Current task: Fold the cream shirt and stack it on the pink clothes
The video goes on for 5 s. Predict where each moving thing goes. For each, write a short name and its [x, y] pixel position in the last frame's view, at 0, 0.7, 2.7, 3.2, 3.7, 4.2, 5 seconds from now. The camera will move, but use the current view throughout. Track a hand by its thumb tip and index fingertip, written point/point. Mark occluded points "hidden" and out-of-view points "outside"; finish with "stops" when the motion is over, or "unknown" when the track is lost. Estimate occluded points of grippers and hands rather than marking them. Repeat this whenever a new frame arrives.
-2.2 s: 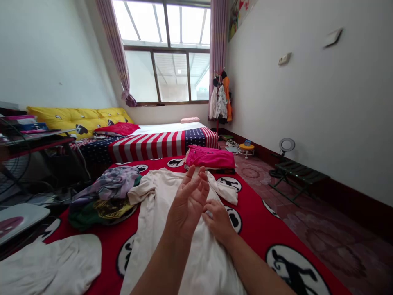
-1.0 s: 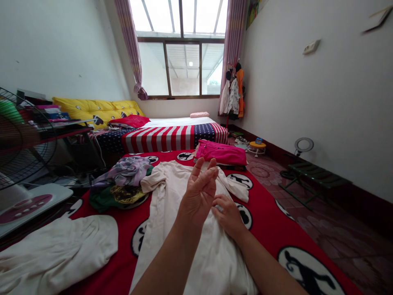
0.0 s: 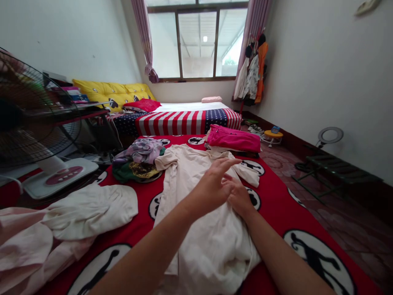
cream T-shirt: [203, 211] [199, 213] [210, 214] [205, 205] [204, 205] [204, 206] [197, 202]
left hand: [232, 186]/[243, 168] [169, 225]/[166, 228] [212, 196]/[209, 182] [213, 196]/[210, 181] unknown

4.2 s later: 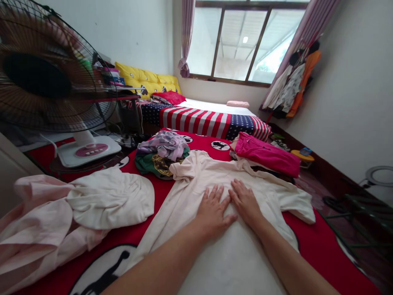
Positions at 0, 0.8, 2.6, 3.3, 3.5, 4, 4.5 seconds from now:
cream T-shirt: [224, 225] [216, 218] hidden [220, 209] [220, 211] [217, 213] [217, 213]
left hand: [238, 216]/[233, 195] [172, 161]/[172, 161] [210, 191]/[210, 178] [210, 191]/[208, 177] unknown

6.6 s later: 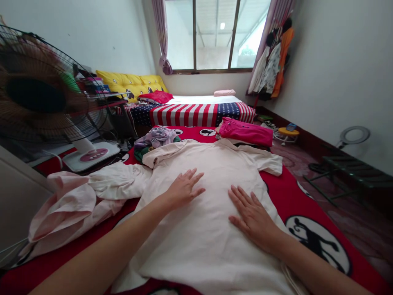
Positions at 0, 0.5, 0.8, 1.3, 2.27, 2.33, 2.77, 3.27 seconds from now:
cream T-shirt: [212, 205] [212, 205] [212, 205] [212, 205] [212, 205] [201, 200] [206, 198] [216, 196]
right hand: [230, 216]/[229, 192] [217, 189]/[217, 175] [210, 175]/[213, 164] [219, 196]/[218, 179] [210, 182]/[210, 173] stops

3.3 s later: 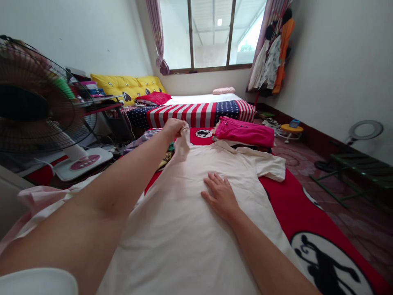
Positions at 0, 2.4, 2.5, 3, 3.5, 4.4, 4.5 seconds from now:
cream T-shirt: [206, 213] [214, 221] [214, 224] [214, 220] [219, 220] stops
left hand: [189, 122]/[188, 126] [174, 283]/[177, 258] [175, 276]/[179, 256] [167, 276]/[172, 260] [151, 294]/outside outside outside

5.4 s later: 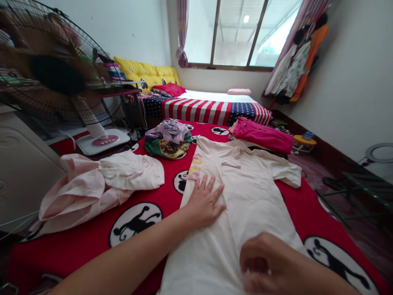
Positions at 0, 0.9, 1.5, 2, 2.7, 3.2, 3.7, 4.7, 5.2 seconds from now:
cream T-shirt: [238, 205] [231, 184] [229, 180] [235, 209] [235, 209] [235, 209] [239, 215] [241, 210] [239, 206]
right hand: [246, 277]/[245, 274] [203, 137]/[204, 135] [204, 140]/[205, 139] [208, 155]/[210, 148] [226, 172]/[225, 162] [243, 266]/[233, 246] outside/[227, 293] [282, 187]/[281, 181] [285, 171]/[293, 172]

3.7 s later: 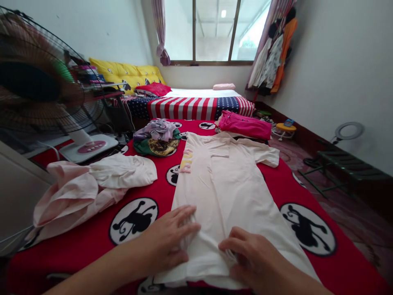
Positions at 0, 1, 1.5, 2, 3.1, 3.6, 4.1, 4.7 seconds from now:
cream T-shirt: [226, 195] [229, 192] [229, 190] [216, 187] [208, 196] [210, 192] [205, 191] [208, 176]
left hand: [186, 256]/[200, 230] [223, 183]/[221, 169] [224, 183]/[221, 169] [204, 159]/[200, 152] [206, 152]/[198, 144] [207, 142]/[205, 140] [191, 148]/[191, 143] [194, 149]/[196, 148]
right hand: [239, 269]/[219, 256] [262, 168]/[262, 163] [265, 154]/[271, 155] [222, 133]/[224, 134] unknown

